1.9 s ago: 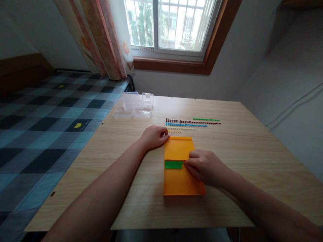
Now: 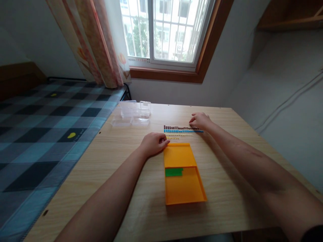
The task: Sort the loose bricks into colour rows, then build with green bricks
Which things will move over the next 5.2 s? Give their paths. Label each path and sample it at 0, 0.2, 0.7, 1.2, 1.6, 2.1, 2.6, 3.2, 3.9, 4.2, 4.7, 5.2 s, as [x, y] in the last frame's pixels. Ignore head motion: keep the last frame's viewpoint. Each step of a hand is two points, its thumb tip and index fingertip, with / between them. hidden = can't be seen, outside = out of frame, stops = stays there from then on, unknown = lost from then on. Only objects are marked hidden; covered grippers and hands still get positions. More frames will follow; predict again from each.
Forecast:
small green brick: [190, 124] [189, 123] [189, 133] [189, 153] [189, 161] [189, 170] [189, 179] [184, 173] [184, 173] stops
right hand: [191, 123]/[190, 123] [190, 123]/[188, 122] [188, 121]/[187, 122] [189, 151]/[188, 155] [189, 181]/[195, 187] [190, 179]/[194, 185] [193, 178]/[192, 184] [189, 174]/[188, 177] [188, 173]/[189, 178] [187, 173]/[190, 179] [188, 171]/[191, 178] [188, 171]/[191, 177]

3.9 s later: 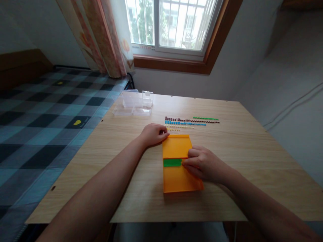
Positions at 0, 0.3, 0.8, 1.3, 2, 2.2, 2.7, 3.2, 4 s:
small green brick: [194, 118] [194, 118] [194, 118] [194, 118] [194, 118] [194, 118] [193, 117] [189, 140] [185, 170]
right hand: [186, 164]/[186, 169] [185, 164]/[187, 170] [186, 162]/[188, 169] [186, 162]/[188, 168] [199, 120]/[197, 120] [196, 114]/[195, 114] [194, 118]/[193, 118] [189, 139]/[187, 142] [188, 164]/[186, 168]

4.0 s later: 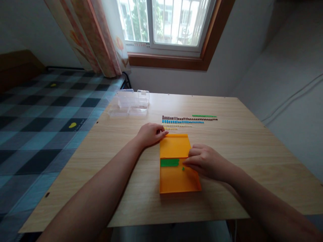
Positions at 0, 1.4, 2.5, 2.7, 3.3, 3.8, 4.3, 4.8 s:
small green brick: [183, 169] [180, 161] [180, 160] [180, 160] [179, 160] [177, 159] stops
right hand: [186, 163]/[184, 167] [182, 164]/[183, 167] [182, 164]/[184, 168] [182, 164]/[184, 168] [183, 165]/[187, 170] [228, 118]/[223, 119] [222, 115]/[219, 114] [213, 113]/[212, 112]

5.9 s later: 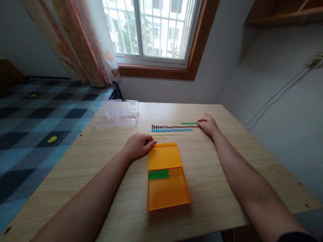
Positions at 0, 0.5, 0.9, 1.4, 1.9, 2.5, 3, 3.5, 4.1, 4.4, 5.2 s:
small green brick: [198, 124] [197, 123] [197, 123] [198, 123] [190, 138] [170, 174] [172, 176] [174, 175] [171, 173] stops
right hand: [198, 122]/[198, 121] [197, 122]/[197, 122] [198, 122]/[198, 121] [198, 123]/[198, 122] [208, 115]/[207, 114] [174, 176]/[172, 181] [175, 174]/[175, 178] [177, 175]/[179, 180] [176, 175]/[175, 177] stops

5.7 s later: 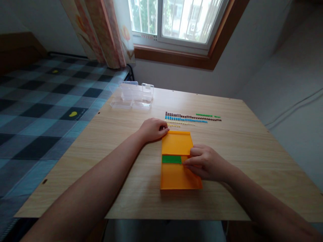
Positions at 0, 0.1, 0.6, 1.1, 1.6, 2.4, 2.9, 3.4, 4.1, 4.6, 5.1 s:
small green brick: [196, 114] [196, 114] [196, 114] [196, 114] [196, 114] [196, 114] [196, 113] [195, 114] [185, 165] [186, 166] [184, 163]
right hand: [187, 165]/[185, 168] [187, 167]/[185, 170] [186, 166]/[185, 169] [185, 166]/[185, 170] [185, 164]/[186, 167] [205, 112]/[203, 112] [197, 114]/[196, 113] [197, 115]/[195, 114] [190, 167]/[189, 172] [192, 162]/[194, 168] [188, 162]/[190, 168]

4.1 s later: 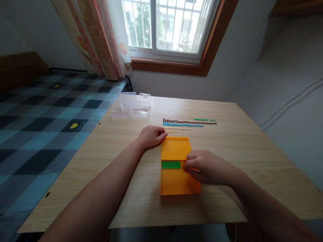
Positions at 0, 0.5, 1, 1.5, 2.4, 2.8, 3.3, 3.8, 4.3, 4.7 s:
small green brick: [184, 169] [186, 171] [183, 168] [182, 166] [181, 163] stops
right hand: [189, 171]/[189, 177] [191, 166]/[193, 172] [187, 167]/[190, 173] [188, 167]/[191, 173] [189, 166]/[189, 172] [189, 167]/[191, 173] [189, 166]/[190, 172] [187, 165]/[188, 171] [218, 128]/[215, 142] [203, 114]/[202, 119]

